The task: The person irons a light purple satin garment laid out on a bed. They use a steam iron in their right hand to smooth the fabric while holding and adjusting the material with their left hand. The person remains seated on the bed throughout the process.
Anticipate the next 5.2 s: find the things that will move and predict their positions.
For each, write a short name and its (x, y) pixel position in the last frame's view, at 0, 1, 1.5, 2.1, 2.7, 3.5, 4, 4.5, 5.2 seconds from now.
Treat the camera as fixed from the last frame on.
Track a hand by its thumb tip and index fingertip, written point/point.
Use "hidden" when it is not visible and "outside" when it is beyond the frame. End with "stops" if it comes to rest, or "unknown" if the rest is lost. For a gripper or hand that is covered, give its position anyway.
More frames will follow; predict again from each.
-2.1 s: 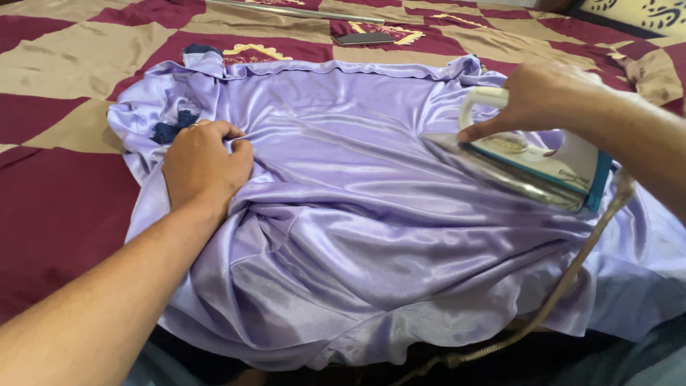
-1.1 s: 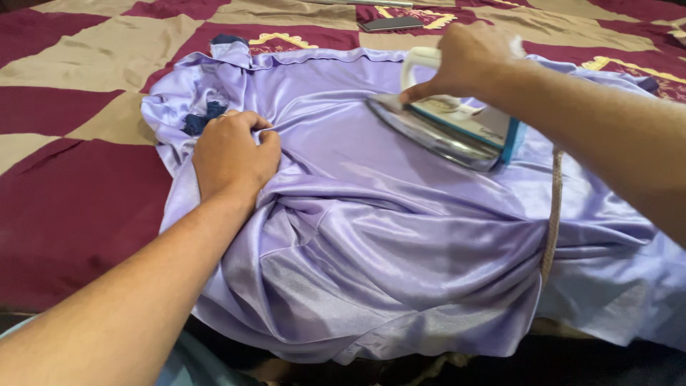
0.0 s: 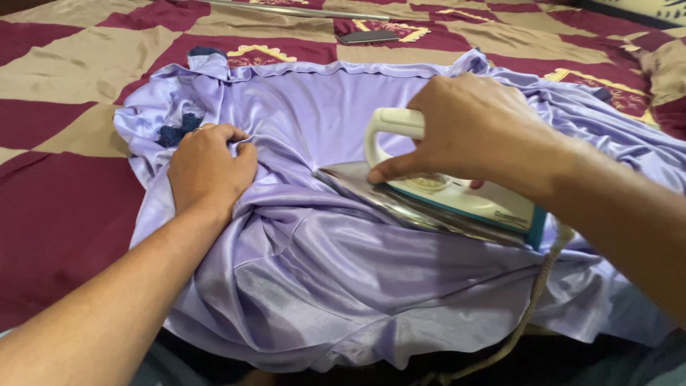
light purple satin garment: (370, 220) (368, 204) (374, 209) (360, 229) (379, 210) (381, 208) (377, 209) (385, 205) (405, 206)
left hand: (245, 147)/(242, 142) (243, 144)/(239, 141) (244, 147)/(241, 141) (244, 146)/(242, 141) (244, 148)/(241, 144) (261, 189)/(249, 160) (295, 193)/(258, 165) (336, 200)/(319, 168) (367, 209)/(348, 192)
right hand: (380, 179)/(424, 148) (439, 108)/(488, 88) (446, 156)/(511, 137) (344, 175)/(395, 130) (402, 126)/(453, 101) (442, 171)/(503, 134) (445, 171)/(499, 129) (445, 170)/(507, 130) (447, 176)/(509, 141)

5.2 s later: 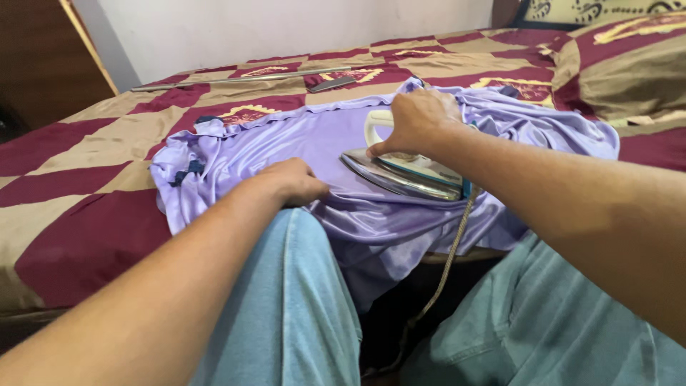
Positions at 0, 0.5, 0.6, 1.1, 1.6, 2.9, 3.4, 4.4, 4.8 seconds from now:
light purple satin garment: (354, 191) (367, 195) (368, 196) (362, 192) (359, 193) (333, 203) (343, 209) (339, 190) (339, 198)
left hand: (322, 195)/(312, 190) (352, 199)/(345, 186) (353, 198)/(345, 185) (341, 193)/(332, 185) (278, 189)/(268, 189) (237, 157)/(232, 152) (240, 166)/(235, 162) stops
right hand: (370, 160)/(411, 129) (371, 160)/(411, 129) (370, 160)/(412, 129) (370, 156)/(413, 127) (371, 167)/(399, 130) (307, 157)/(338, 139) (323, 148)/(357, 117) (376, 141)/(407, 105) (304, 153)/(334, 118)

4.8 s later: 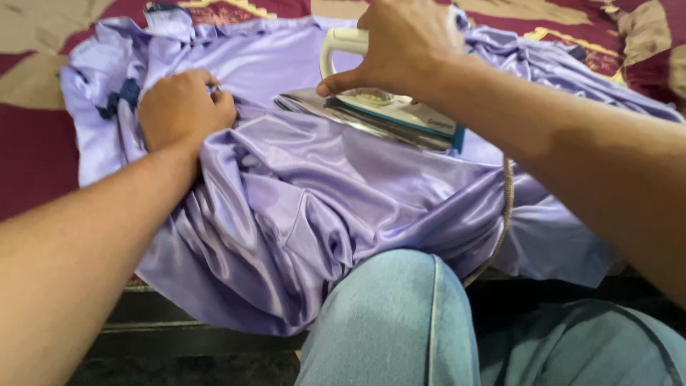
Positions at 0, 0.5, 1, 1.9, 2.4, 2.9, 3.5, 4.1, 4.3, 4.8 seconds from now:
light purple satin garment: (348, 161) (354, 187) (362, 168) (364, 165) (367, 168) (377, 167) stops
left hand: (220, 92)/(211, 89) (244, 122)/(225, 97) (237, 120)/(229, 105) (234, 122)/(231, 109) (252, 142)/(236, 111) (263, 158)/(248, 124) (262, 162)/(244, 124) (253, 161)/(246, 128) (250, 159)/(245, 127) (255, 155)/(248, 132)
right hand: (322, 98)/(372, 51) (351, 143)/(400, 98) (357, 102)/(415, 66) (386, 109)/(442, 74) (384, 107)/(442, 67) (386, 110)/(447, 77) (387, 107)/(447, 74) (387, 117)/(434, 83) (389, 121)/(433, 85) (393, 116)/(445, 79)

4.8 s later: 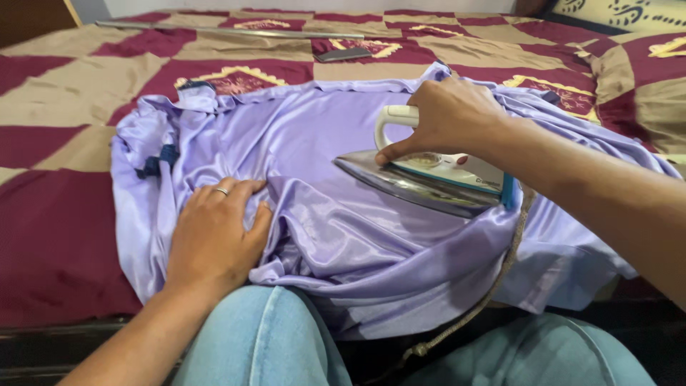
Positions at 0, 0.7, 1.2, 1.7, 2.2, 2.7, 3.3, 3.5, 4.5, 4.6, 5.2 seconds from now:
light purple satin garment: (370, 209) (367, 200) (353, 192) (366, 202) (368, 213) (340, 221) (359, 202) (355, 210) (364, 205) (361, 206) (340, 212)
right hand: (383, 165)/(427, 132) (338, 142)/(381, 110) (376, 221)/(415, 175) (350, 142)/(392, 108) (361, 174)/(406, 149) (356, 194)/(398, 154) (352, 137)/(400, 109) (362, 170)/(407, 136) (349, 140)/(402, 112) (351, 146)/(407, 115) (366, 191)/(427, 158)

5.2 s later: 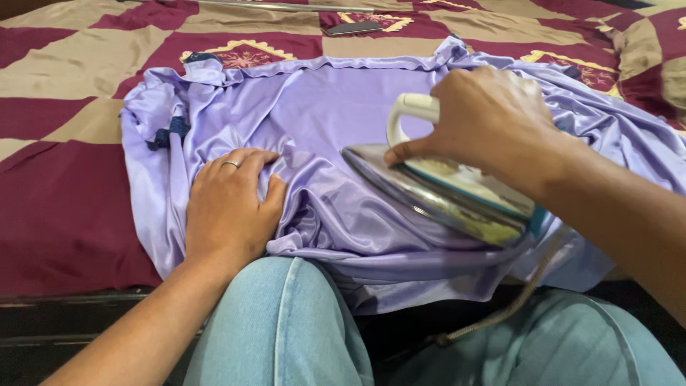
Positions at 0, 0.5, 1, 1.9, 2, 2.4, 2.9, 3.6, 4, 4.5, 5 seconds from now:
light purple satin garment: (359, 188) (384, 184) (353, 186) (381, 183) (379, 184) (358, 190) (378, 181) (354, 182) (371, 187) (371, 182) (351, 189)
right hand: (388, 165)/(451, 132) (369, 122)/(422, 90) (397, 186)/(458, 145) (384, 131)/(434, 98) (387, 143)/(440, 107) (403, 190)/(465, 153) (361, 116)/(417, 84) (403, 206)/(464, 170) (363, 138)/(414, 101) (354, 113)/(401, 80) (398, 194)/(465, 163)

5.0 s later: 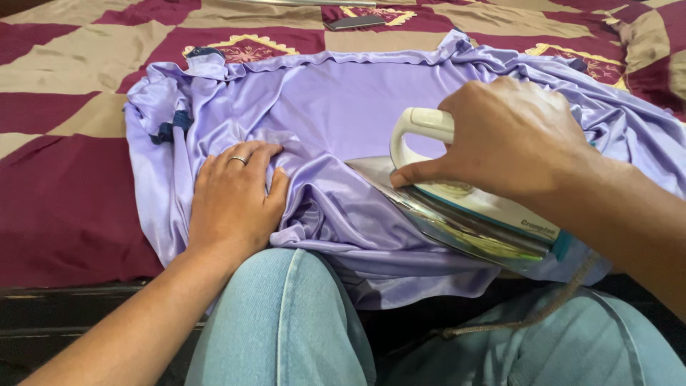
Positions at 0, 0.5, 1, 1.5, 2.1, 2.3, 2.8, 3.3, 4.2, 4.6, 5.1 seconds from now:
light purple satin garment: (354, 182) (374, 174) (382, 179) (352, 185) (380, 176) (384, 178) (364, 183) (381, 175) (378, 175) (382, 175) (397, 182)
left hand: (282, 172)/(275, 149) (280, 171)/(274, 148) (281, 170)/(275, 146) (279, 169)/(273, 148) (280, 171)/(275, 150) (281, 171)/(274, 150) (278, 169)/(271, 148) (279, 170)/(273, 147) (279, 169)/(272, 148) (281, 171)/(274, 148) (327, 51)/(356, 83)
right hand: (400, 186)/(467, 156) (365, 104)/(418, 74) (374, 126)/(432, 91) (394, 166)/(452, 134) (375, 97)/(425, 69) (385, 119)/(440, 89) (408, 158)/(469, 132) (423, 103)/(469, 75) (367, 114)/(413, 80) (369, 98)/(418, 73) (387, 127)/(436, 94)

